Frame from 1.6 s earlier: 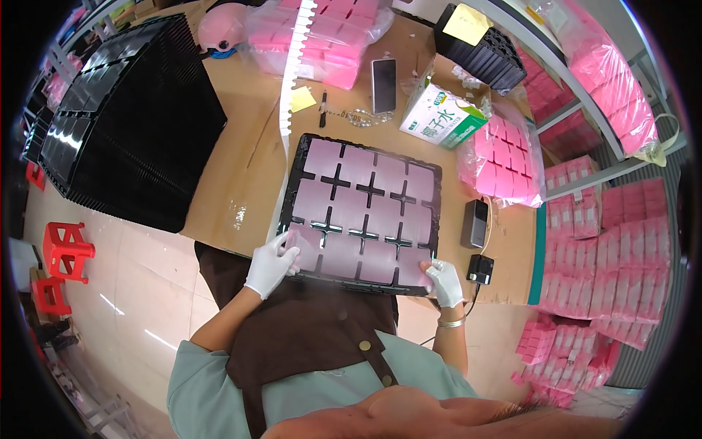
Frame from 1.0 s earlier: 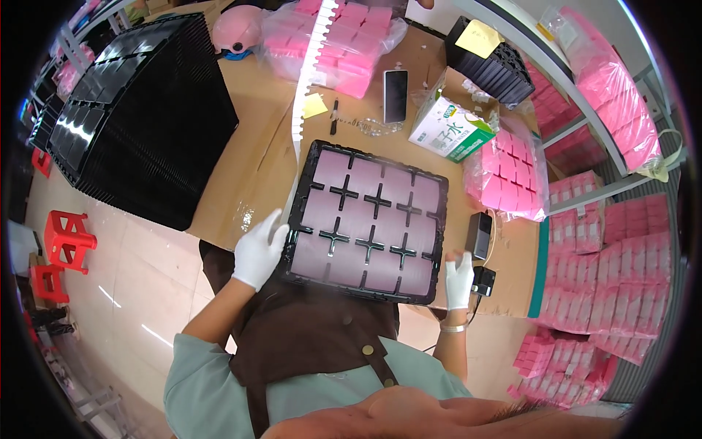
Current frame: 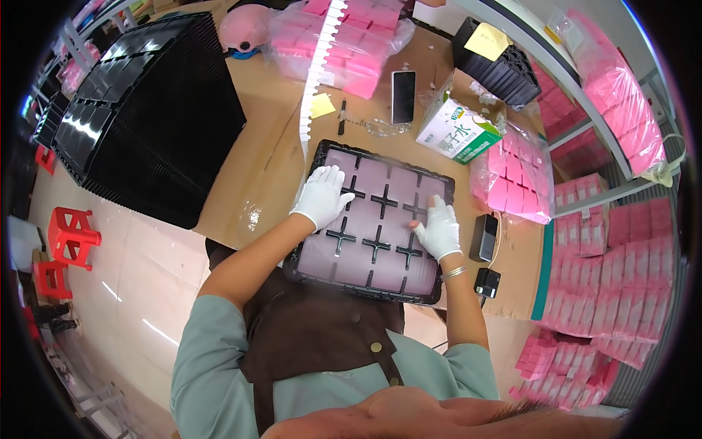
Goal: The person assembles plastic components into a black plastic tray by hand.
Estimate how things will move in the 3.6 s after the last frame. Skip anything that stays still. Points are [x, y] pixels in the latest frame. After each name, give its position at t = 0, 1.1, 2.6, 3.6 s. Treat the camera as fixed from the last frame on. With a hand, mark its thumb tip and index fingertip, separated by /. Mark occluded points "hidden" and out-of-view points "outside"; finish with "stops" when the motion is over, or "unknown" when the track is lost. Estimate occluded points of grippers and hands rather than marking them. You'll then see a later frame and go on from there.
black plastic tray: [372, 224] [373, 227] [110, 65] [113, 85]
long white strip of adhesive tabs: [308, 93] [308, 93] [308, 93] [324, 47]
left hand: [352, 195]/[339, 174] [298, 282]/[306, 275] [95, 133]/[97, 111] [313, 110]/[303, 103]
right hand: [411, 221]/[436, 198] [423, 307]/[426, 294] [382, 261]/[382, 252] [376, 240]/[375, 231]

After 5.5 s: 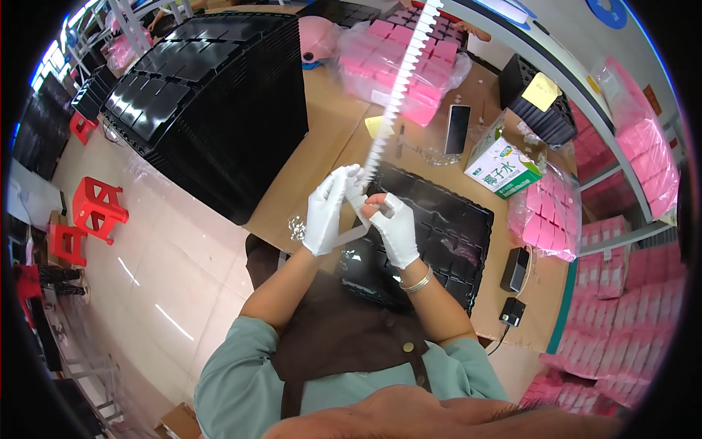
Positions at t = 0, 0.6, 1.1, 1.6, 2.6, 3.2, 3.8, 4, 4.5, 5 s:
long white strip of adhesive tabs: [399, 93] [360, 104] [348, 99] [368, 118] [386, 123] [346, 131] [368, 139] [362, 146] [370, 150] [373, 150]
small white adhesive tab: hidden hidden hidden [357, 237] [358, 271] stops
small white adhesive tab: hidden hidden hidden hidden [350, 251] [477, 220] stops
small white adhesive tab: hidden hidden hidden hidden hidden hidden [373, 247] [379, 251] [464, 299] [458, 295]
left hand: [342, 174]/[354, 169] [311, 206]/[321, 204] [323, 214]/[331, 212] [340, 218]/[347, 218] [342, 226]/[349, 228] [337, 221]/[343, 221] [367, 231]/[372, 234] [370, 231]/[377, 234] [333, 223]/[337, 213] [339, 224]/[345, 218]
right hand: [364, 209]/[365, 205] [395, 181]/[397, 182] [357, 211]/[361, 200] [363, 241]/[364, 239] [360, 251]/[361, 245] [480, 218]/[481, 217] [376, 254]/[379, 247] [380, 254]/[383, 251] [470, 298]/[471, 298] [463, 291]/[465, 288]

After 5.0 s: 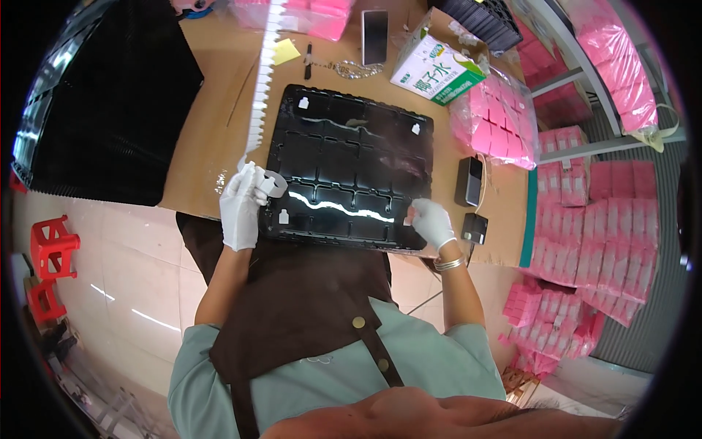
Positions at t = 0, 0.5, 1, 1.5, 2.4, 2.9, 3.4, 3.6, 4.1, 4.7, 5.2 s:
long white strip of adhesive tabs: [264, 77] [250, 41] [249, 52] [247, 83] [249, 60] [255, 60] [233, 62] [240, 57] [212, 59] [222, 100] [252, 64]
small white adhesive tab: [416, 128] [416, 128] [416, 128] [416, 128] [415, 133] [417, 132] [320, 112] hidden hidden hidden hidden
left hand: [247, 172]/[255, 162] [240, 151]/[250, 145] [247, 153]/[258, 151] [230, 161]/[236, 153] [227, 170]/[236, 166] [233, 170]/[240, 163] [240, 177]/[248, 172] [230, 201]/[236, 198] [222, 206]/[228, 200] [215, 211]/[222, 216] [212, 231]/[201, 214]
right hand: [413, 215]/[415, 211] [462, 50]/[465, 46] [278, 179]/[283, 170] [406, 212]/[417, 210] [420, 132]/[418, 130] [422, 129]/[423, 130] [325, 104]/[322, 102] [314, 106]/[317, 104] [319, 102]/[319, 104] [302, 212]/[296, 212] [303, 214]/[298, 214]

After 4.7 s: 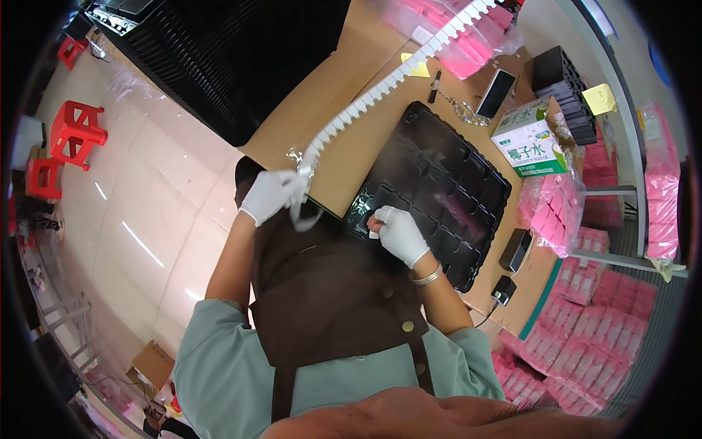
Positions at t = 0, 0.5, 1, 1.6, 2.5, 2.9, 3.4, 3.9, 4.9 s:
pink slotted foam sheet: [554, 209] [554, 209] [554, 209] [556, 199] [493, 198] [438, 188] [436, 191] [433, 202] [429, 199]
long white strip of adhesive tabs: [384, 88] [433, 77] stops
small white adhesive tab: [372, 223] [371, 226] [405, 205] hidden hidden hidden hidden hidden hidden
left hand: [302, 181]/[304, 188] [290, 199]/[281, 177] [300, 191]/[294, 171] [288, 179]/[286, 166] [464, 187]/[461, 187] [399, 163]/[395, 165] [384, 205]/[374, 165] [368, 214]/[365, 179] [452, 184]/[458, 157]
right hand: [384, 220]/[377, 217] [382, 221]/[378, 219] [416, 200]/[413, 202] [572, 168]/[572, 166] [463, 204]/[466, 201] [480, 240]/[482, 240] [467, 245]/[477, 242] [459, 260]/[467, 256] [452, 188]/[484, 176]

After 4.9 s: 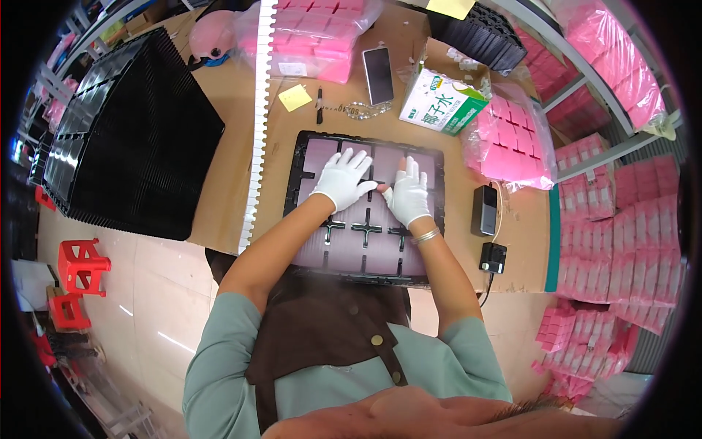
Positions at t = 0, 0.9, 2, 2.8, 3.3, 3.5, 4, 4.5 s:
black plastic tray: [364, 209] [364, 209] [362, 209] hidden [75, 115] [80, 110] [76, 124] [74, 131]
left hand: [372, 185]/[367, 157] [334, 163]/[321, 144] [290, 247]/[280, 233] unknown
right hand: [381, 187]/[408, 159] [404, 176]/[425, 156] [443, 247]/[447, 246] [367, 124]/[382, 105] [372, 134]/[376, 116] [379, 134]/[378, 123] [349, 201]/[347, 193] [342, 220]/[338, 213]

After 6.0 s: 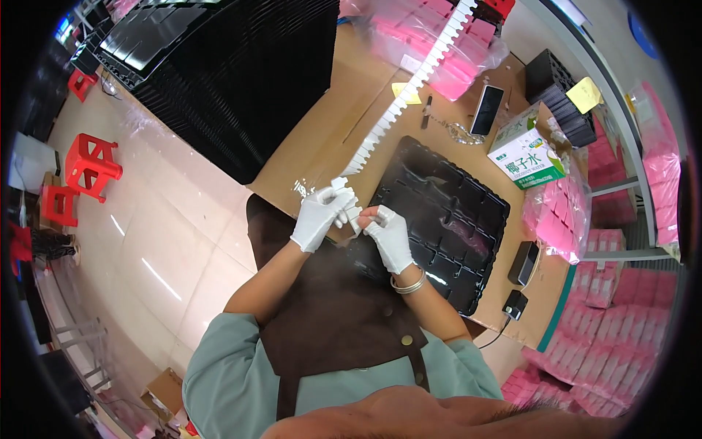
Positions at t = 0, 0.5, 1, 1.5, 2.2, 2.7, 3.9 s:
long white strip of adhesive tabs: [408, 93] [368, 79] [378, 82] [384, 102] [404, 100] [375, 104] [392, 94]
small white adhesive tab: [355, 219] [416, 162] stops
small white adhesive tab: hidden hidden [351, 213] [375, 240] [378, 249] stops
small white adhesive tab: hidden hidden hidden hidden [380, 227] [489, 215] hidden
left hand: [350, 196]/[352, 199] [330, 191]/[336, 193] [343, 198]/[346, 199] [340, 193]/[345, 189] [365, 200]/[374, 207] [367, 197]/[373, 199] [379, 189]/[382, 194]
right hand: [358, 221]/[358, 218] [419, 162]/[422, 159] [361, 211]/[361, 205] [383, 240]/[387, 232] [382, 230]/[385, 228] [493, 211]/[497, 209] [427, 201]/[425, 193]

